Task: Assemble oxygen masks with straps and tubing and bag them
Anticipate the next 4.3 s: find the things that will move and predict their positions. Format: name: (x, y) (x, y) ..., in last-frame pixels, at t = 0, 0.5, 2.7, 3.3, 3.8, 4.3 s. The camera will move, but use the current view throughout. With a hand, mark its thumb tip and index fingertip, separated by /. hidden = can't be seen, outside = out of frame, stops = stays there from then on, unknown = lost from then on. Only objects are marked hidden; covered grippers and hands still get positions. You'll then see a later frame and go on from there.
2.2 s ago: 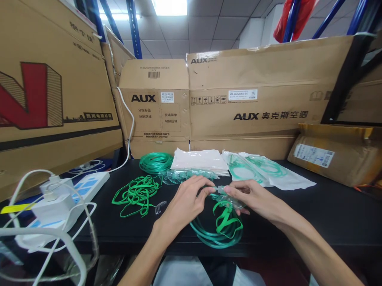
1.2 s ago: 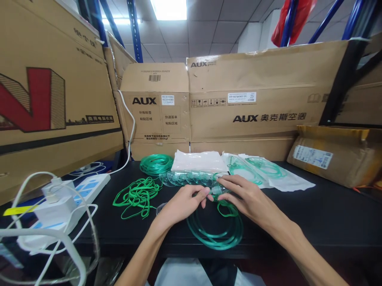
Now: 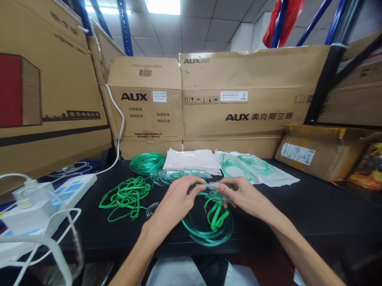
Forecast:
oxygen mask with green strap and coiled tubing: (211, 214) (211, 214) (223, 205) (213, 189) (228, 192) (240, 184)
left hand: (205, 187)/(208, 186) (204, 186)/(207, 189) (208, 199)/(210, 194) (203, 181)/(198, 173) (216, 186)/(220, 184) (226, 167)/(229, 164)

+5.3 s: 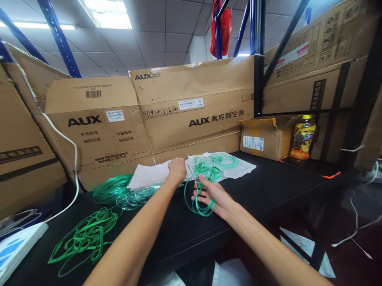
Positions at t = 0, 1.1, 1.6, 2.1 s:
oxygen mask with green strap and coiled tubing: (202, 188) (202, 242) stops
white and clear packaging bag: (156, 174) (175, 201) (174, 203) (165, 209)
left hand: (186, 167)/(182, 163) (182, 209)/(192, 205) (188, 212)/(196, 198) (189, 221)/(199, 208)
right hand: (198, 174)/(197, 180) (195, 234)/(192, 260) unknown

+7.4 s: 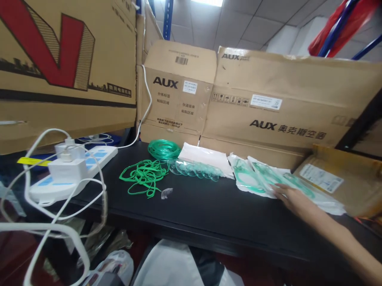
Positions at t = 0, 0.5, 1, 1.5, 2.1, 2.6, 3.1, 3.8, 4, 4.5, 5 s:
clear oxygen mask: (213, 174) (213, 174) (215, 187) (217, 204) (218, 205) (219, 206) (222, 204) (222, 206) (223, 209) (223, 211) (226, 196)
small metal nose clip: hidden hidden hidden hidden hidden hidden (197, 200) (212, 200) (213, 201) (216, 204) (221, 183)
right hand: (274, 190)/(267, 189) (227, 182)/(223, 166) (222, 171)/(212, 157) (218, 213)/(214, 192) unknown

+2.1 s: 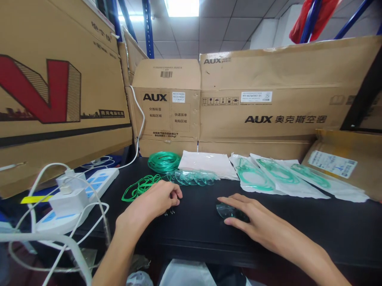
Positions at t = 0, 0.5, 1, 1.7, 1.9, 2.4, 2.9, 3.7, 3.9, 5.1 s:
clear oxygen mask: (227, 211) (227, 212) (230, 209) (230, 211) (232, 215) (231, 217) (232, 202) (230, 192) (229, 192) (233, 194)
small metal nose clip: hidden hidden (202, 210) (216, 209) (217, 210) (221, 213) (222, 190) (230, 181) (230, 180) (234, 184)
left hand: (175, 201)/(180, 201) (176, 199)/(178, 203) (198, 200)/(202, 204) (211, 204)/(213, 211) (214, 207)/(218, 214) (218, 210)/(220, 209) (222, 193)/(212, 191) (230, 181)/(227, 190) (228, 180)/(228, 184) (233, 185)/(233, 177)

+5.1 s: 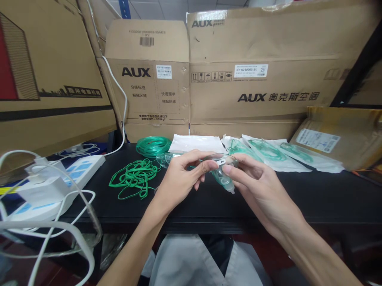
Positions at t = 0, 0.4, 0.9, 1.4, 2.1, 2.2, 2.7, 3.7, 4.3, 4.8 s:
clear oxygen mask: (222, 172) (221, 173) (222, 174) (222, 172) (221, 173) (221, 173) (221, 176) (218, 181) (210, 184) (210, 184)
small metal nose clip: (221, 161) (221, 161) (223, 162) (225, 162) (225, 170) (225, 171) (224, 175) (207, 170) (202, 182) (201, 181)
left hand: (220, 162)/(221, 155) (219, 162)/(221, 155) (220, 165)/(222, 156) (226, 167)/(223, 160) (228, 172)/(225, 170) (227, 172)/(225, 171) (225, 176)/(222, 176) (209, 166)/(207, 177) (177, 163)/(179, 169) (146, 171)/(143, 176)
right hand: (224, 169)/(222, 163) (224, 167)/(223, 171) (225, 169)/(225, 173) (229, 167)/(229, 169) (228, 173)/(229, 171) (228, 174)/(230, 173) (224, 178)/(227, 178) (213, 181)/(208, 168) (206, 188)/(200, 176) (206, 189)/(200, 176)

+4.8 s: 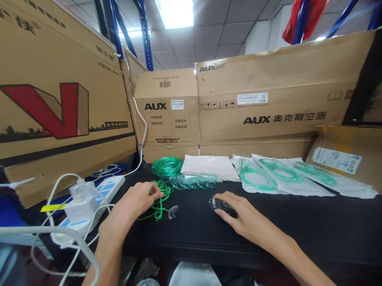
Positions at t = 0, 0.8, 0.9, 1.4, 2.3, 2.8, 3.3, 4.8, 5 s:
clear oxygen mask: (222, 207) (222, 206) (222, 206) (222, 205) (223, 209) (223, 209) (223, 209) (238, 187) (235, 187)
small metal nose clip: (214, 203) (214, 203) (214, 202) (214, 202) (213, 203) (213, 203) (213, 203) (232, 178) (230, 178)
green elastic strap: (160, 193) (161, 176) (161, 174) (171, 170) (177, 173) (218, 138) (226, 135) (225, 192) (229, 193)
left hand: (162, 192)/(159, 196) (161, 163)/(162, 158) (162, 162)/(164, 157) (172, 163)/(177, 153) (169, 181)/(171, 178) (146, 180)/(150, 179) (137, 180)/(139, 176) (220, 188)/(221, 193) (224, 193)/(224, 197)
right hand: (218, 212)/(212, 198) (219, 213)/(213, 197) (219, 213)/(214, 197) (218, 209)/(213, 189) (177, 165)/(178, 175) (210, 132)/(208, 138) (226, 128)/(224, 133) (241, 186)/(238, 178) (239, 186)/(236, 178)

